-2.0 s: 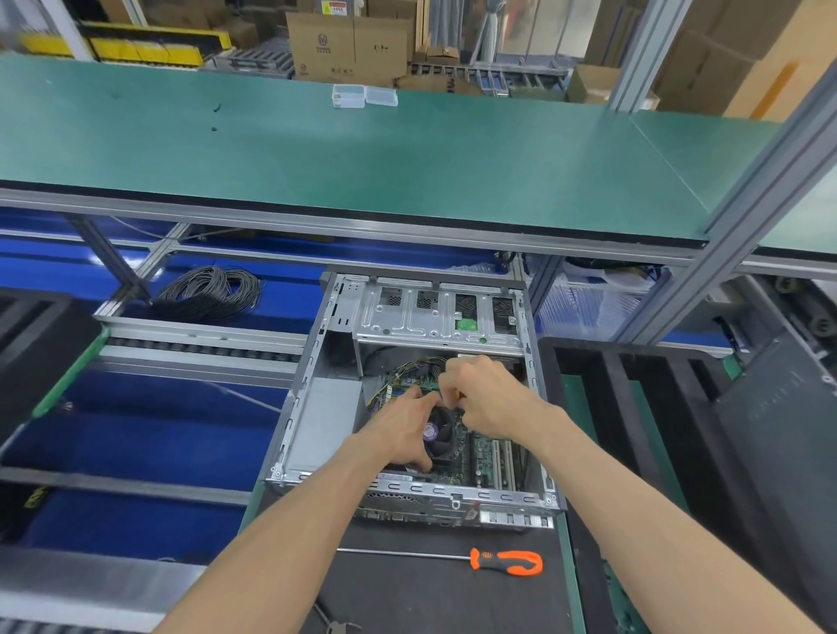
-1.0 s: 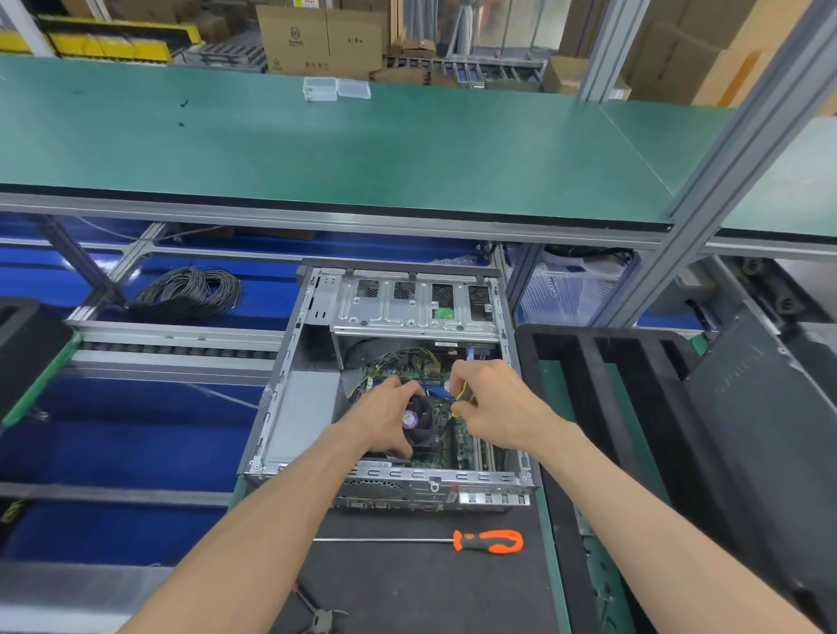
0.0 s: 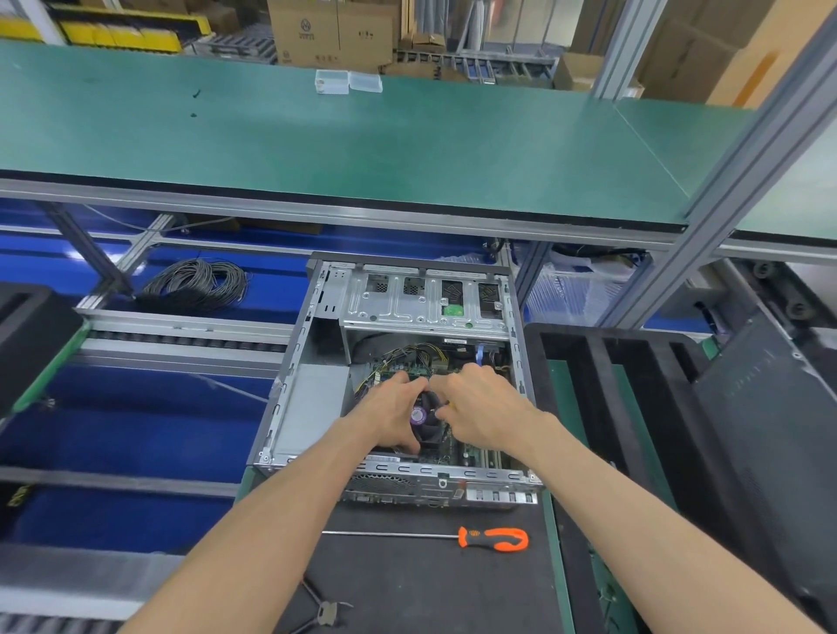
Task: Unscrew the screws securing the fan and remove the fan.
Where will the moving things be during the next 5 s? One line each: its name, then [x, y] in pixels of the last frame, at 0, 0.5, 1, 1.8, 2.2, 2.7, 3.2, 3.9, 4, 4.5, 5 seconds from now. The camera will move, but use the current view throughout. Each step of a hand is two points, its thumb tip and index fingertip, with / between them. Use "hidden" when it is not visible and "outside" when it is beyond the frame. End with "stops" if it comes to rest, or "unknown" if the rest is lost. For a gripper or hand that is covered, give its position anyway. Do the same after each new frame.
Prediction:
right hand: [442, 403]/[442, 398] [454, 418]/[450, 418] [453, 405]/[451, 413] [435, 401]/[442, 389] [429, 408]/[433, 387] [445, 409]/[462, 394] [447, 403]/[458, 399] [434, 394]/[441, 386] [435, 399]/[434, 390] [437, 399]/[451, 392] [452, 415]/[465, 422]

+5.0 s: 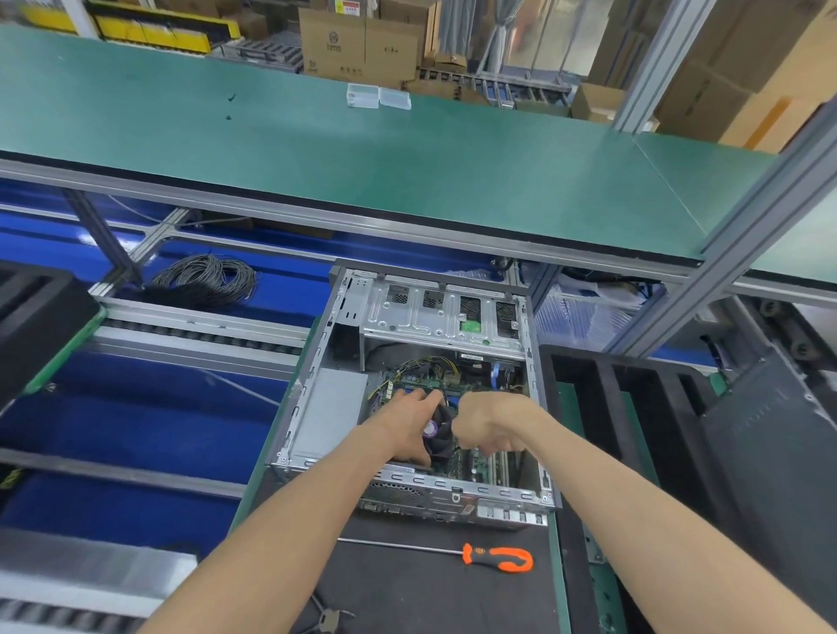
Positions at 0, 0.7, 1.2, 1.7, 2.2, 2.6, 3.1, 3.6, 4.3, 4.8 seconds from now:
black CPU fan with heatsink: [433, 429] [434, 447] [433, 449] [433, 436] [432, 435] [434, 428] [434, 429] [433, 431] [434, 428] [439, 416]
left hand: [428, 463]/[434, 401] [430, 460]/[436, 422] [429, 463]/[438, 414] [427, 462]/[436, 410] [429, 464]/[437, 413] [425, 459]/[435, 409] [428, 462]/[438, 404] [425, 465]/[441, 408] [425, 461]/[438, 408] [440, 452]/[452, 391]
right hand: [468, 431]/[481, 438] [449, 434]/[438, 421] [453, 438]/[441, 429] [458, 435]/[447, 418] [459, 431]/[449, 421] [465, 426]/[457, 408] [473, 425]/[473, 414] [482, 423]/[484, 430] [471, 422]/[459, 417] [466, 388]/[474, 369]

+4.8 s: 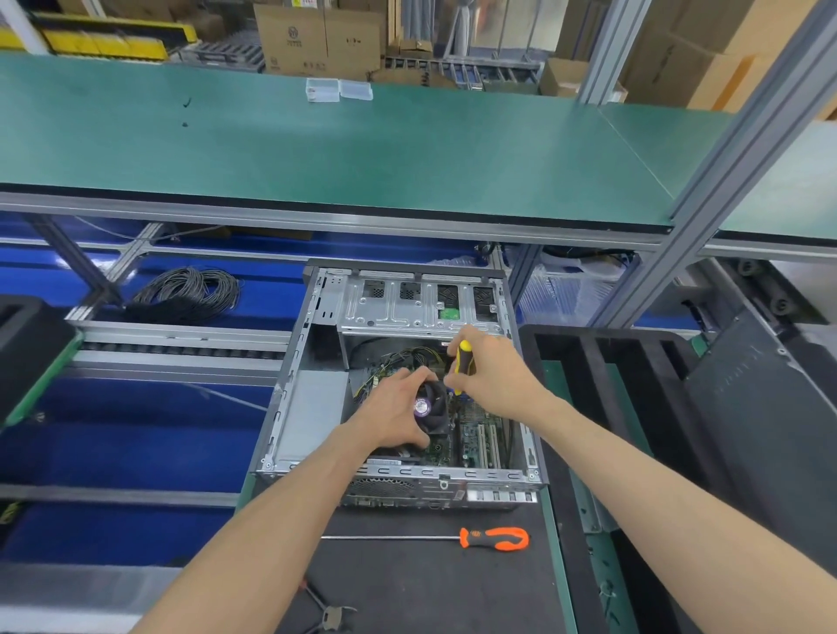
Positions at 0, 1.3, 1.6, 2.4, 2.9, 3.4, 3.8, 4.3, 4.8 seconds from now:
black CPU fan with heatsink: [424, 407] [440, 399] [442, 406] [440, 403] [440, 405] [441, 405] [441, 406] [442, 398] [498, 338]
yellow-handled screwdriver: [462, 370] [452, 383] [456, 393] [452, 391] [452, 392] [452, 393] [451, 391] [455, 383] [524, 328]
left hand: [427, 442]/[435, 380] [416, 407]/[429, 354] [369, 367]/[390, 379] [372, 382]/[385, 377] [374, 392]/[385, 389] [375, 396]/[385, 391] [374, 394]/[383, 391] [365, 362]/[360, 373] [451, 360]/[493, 301]
right hand: [445, 375]/[452, 356] [447, 440]/[439, 368] [451, 443]/[441, 369] [449, 440]/[445, 375] [452, 440]/[445, 377] [456, 438]/[450, 384] [462, 434]/[452, 385] [448, 430]/[443, 362] [483, 376]/[506, 304]

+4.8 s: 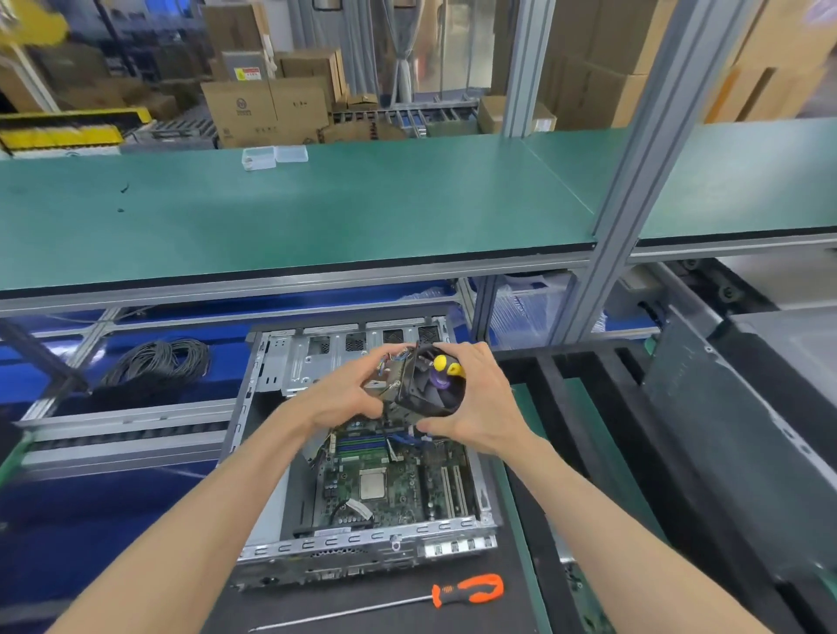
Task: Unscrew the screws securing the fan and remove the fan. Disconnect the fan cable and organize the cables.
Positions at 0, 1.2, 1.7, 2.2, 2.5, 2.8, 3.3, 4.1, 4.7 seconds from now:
black CPU fan with heatsink: [428, 383] [554, 404] [546, 423] [536, 427] stops
yellow-handled screwdriver: [452, 369] [610, 411] [607, 413] [548, 369] [505, 395] [461, 396] [458, 408] [456, 422] [446, 446]
left hand: [384, 413]/[418, 348] [549, 432]/[545, 389] [553, 450]/[530, 393] [533, 390]/[532, 390] [444, 393]/[451, 392] [408, 411]/[417, 407] [416, 449]/[417, 441] [417, 443]/[403, 443] [417, 439]/[412, 448]
right hand: [418, 424]/[433, 347] [614, 425]/[614, 383] [606, 419]/[595, 403] [542, 364]/[544, 379] [494, 368]/[492, 385] [459, 384]/[455, 388] [459, 396]/[459, 381] [453, 416]/[453, 401] [435, 422]/[437, 414]

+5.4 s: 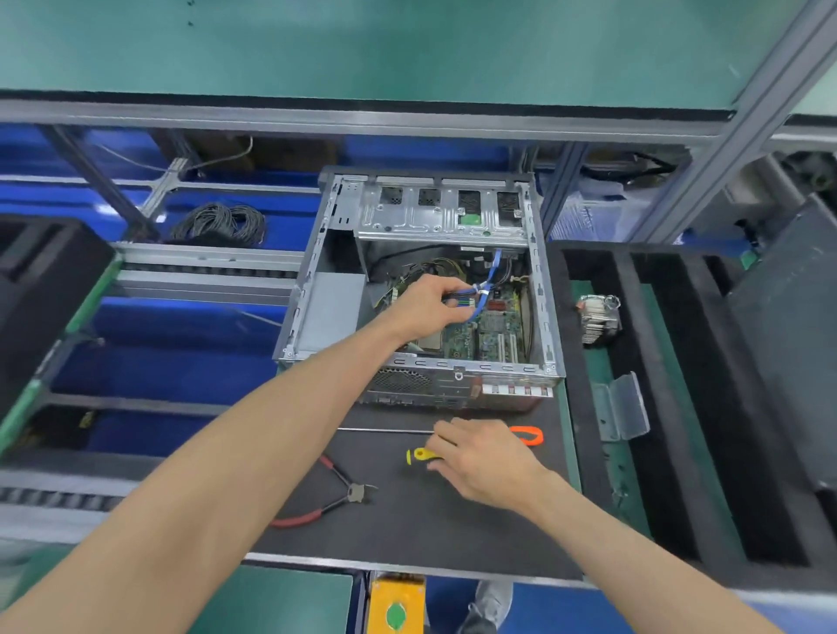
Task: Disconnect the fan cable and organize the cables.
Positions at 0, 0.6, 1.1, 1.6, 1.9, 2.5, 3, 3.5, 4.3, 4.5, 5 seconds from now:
yellow-handled screwdriver: [429, 455] [468, 461] stops
red-handled cutting pliers: [330, 495] [307, 504] [304, 490] [460, 326] [520, 227] [474, 237] [512, 210] [550, 239] [523, 265] [514, 268] [508, 271]
left hand: [473, 308]/[478, 294] [469, 309]/[472, 291] [468, 310]/[473, 292] [473, 311]/[479, 296] [462, 278]/[474, 282] [470, 276]/[466, 291] [465, 266]/[474, 270] [473, 279]/[481, 296] [486, 287]/[476, 285] stops
right hand: [430, 466]/[442, 454] [335, 519]/[326, 497] [333, 485]/[320, 470] [478, 328]/[468, 311] [527, 238]/[511, 214] [492, 232]/[494, 227] [479, 227]/[518, 224] [525, 284]/[533, 255] [529, 305]/[536, 290] [520, 313]/[529, 301] [512, 310]/[525, 302]

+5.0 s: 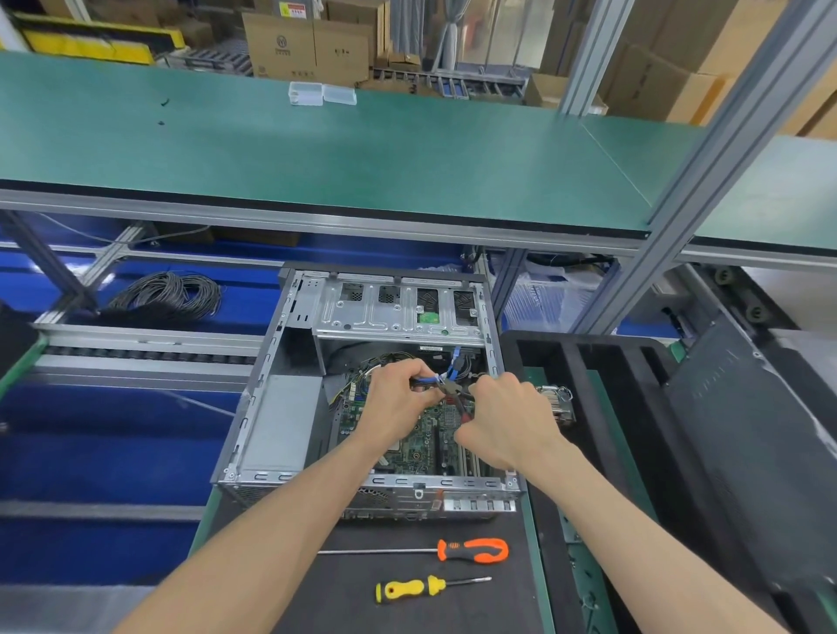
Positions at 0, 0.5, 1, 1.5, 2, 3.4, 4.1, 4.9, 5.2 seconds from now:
red-handled cutting pliers: [467, 401] [464, 398] [480, 386] [488, 383] [543, 363] [485, 378] [322, 583] [314, 614] [314, 614]
blue cable bundle: [442, 379] [443, 381] [442, 379] [448, 399] stops
left hand: [442, 394]/[436, 389] [441, 393]/[434, 391] [425, 359]/[429, 383] [417, 372]/[429, 379] [432, 351]/[455, 345] [456, 356]/[455, 367] [389, 387]/[391, 394] [403, 395]/[407, 399] [437, 367]/[438, 371]
right hand: [472, 420]/[484, 413] [468, 408]/[474, 392] [493, 410]/[494, 396] [491, 408]/[493, 392] [538, 388]/[539, 370] [484, 398]/[489, 373] [328, 604]/[318, 526] [366, 479]/[370, 481] [473, 382]/[477, 358]

